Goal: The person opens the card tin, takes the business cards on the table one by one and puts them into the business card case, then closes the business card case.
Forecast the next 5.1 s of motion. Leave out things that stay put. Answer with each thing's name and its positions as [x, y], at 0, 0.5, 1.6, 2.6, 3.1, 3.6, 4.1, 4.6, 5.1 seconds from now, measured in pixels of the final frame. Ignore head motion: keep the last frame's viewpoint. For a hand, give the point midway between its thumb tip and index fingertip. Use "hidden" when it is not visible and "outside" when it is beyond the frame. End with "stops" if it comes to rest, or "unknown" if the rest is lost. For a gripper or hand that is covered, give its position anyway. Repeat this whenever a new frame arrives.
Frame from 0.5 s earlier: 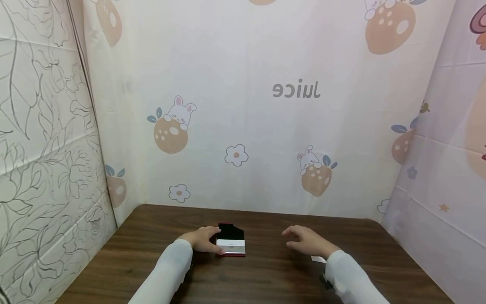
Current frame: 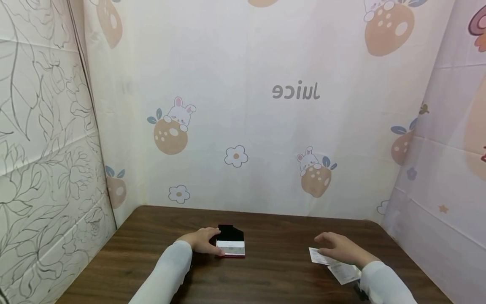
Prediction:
white business card: [345, 272] [346, 271] [351, 271] [354, 270] [353, 272] [343, 266] [308, 247] [260, 235] [235, 234]
right hand: [325, 249] [353, 268] [360, 271] [361, 264] [363, 266] [353, 261] [317, 242] [269, 229] [245, 229]

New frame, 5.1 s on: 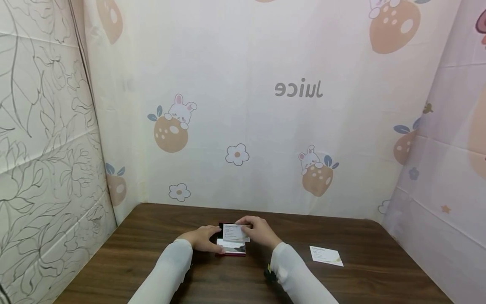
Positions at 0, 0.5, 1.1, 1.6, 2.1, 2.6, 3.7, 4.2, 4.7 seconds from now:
white business card: [236, 233] [231, 236] [232, 240] stops
right hand: [246, 228] [241, 231] [242, 237] [242, 243] [242, 244] [242, 245] [272, 242] [308, 242] [331, 251]

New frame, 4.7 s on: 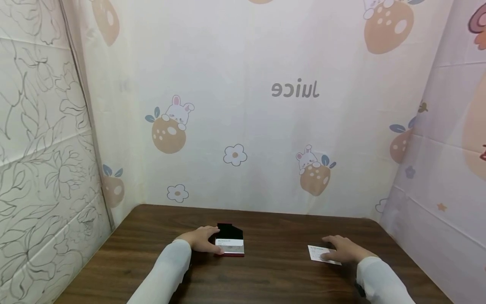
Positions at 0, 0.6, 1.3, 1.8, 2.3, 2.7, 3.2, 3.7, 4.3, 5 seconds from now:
white business card: [324, 255] [324, 255] [325, 256] [326, 255] [325, 253] [325, 251] [318, 249] [289, 237] [244, 233] [229, 237]
right hand: [329, 250] [331, 255] [333, 257] [332, 255] [331, 253] [333, 247] [328, 244] [300, 232] [256, 227] [239, 231]

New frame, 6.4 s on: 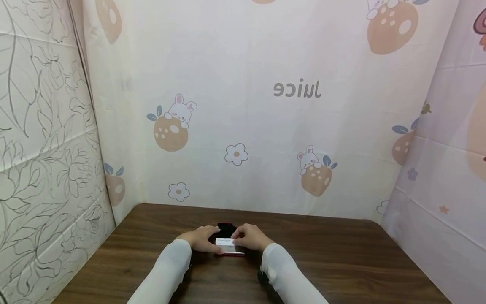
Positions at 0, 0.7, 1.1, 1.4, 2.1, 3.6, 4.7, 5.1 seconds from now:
left hand: [228, 242] [227, 242] [227, 241] [227, 240] [232, 226] [232, 225] [233, 247] [232, 251]
right hand: [240, 243] [249, 245] stops

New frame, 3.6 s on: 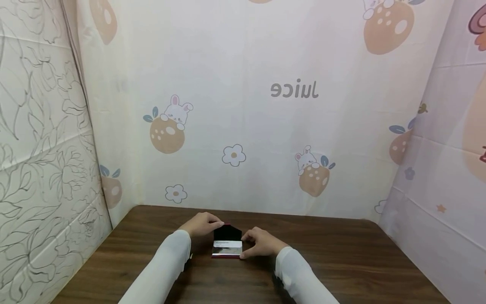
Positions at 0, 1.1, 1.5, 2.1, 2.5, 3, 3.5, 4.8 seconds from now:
red business card case: [227, 246] [227, 248] [227, 248] [227, 248] [227, 248] [228, 248] [232, 249] [250, 254]
left hand: [231, 227] [231, 249] [231, 253] [231, 252] [228, 251] [226, 251] [232, 252] [249, 257]
right hand: [249, 251] [248, 249] [248, 250] [248, 248] [244, 250] [244, 251] [249, 252] [266, 258]

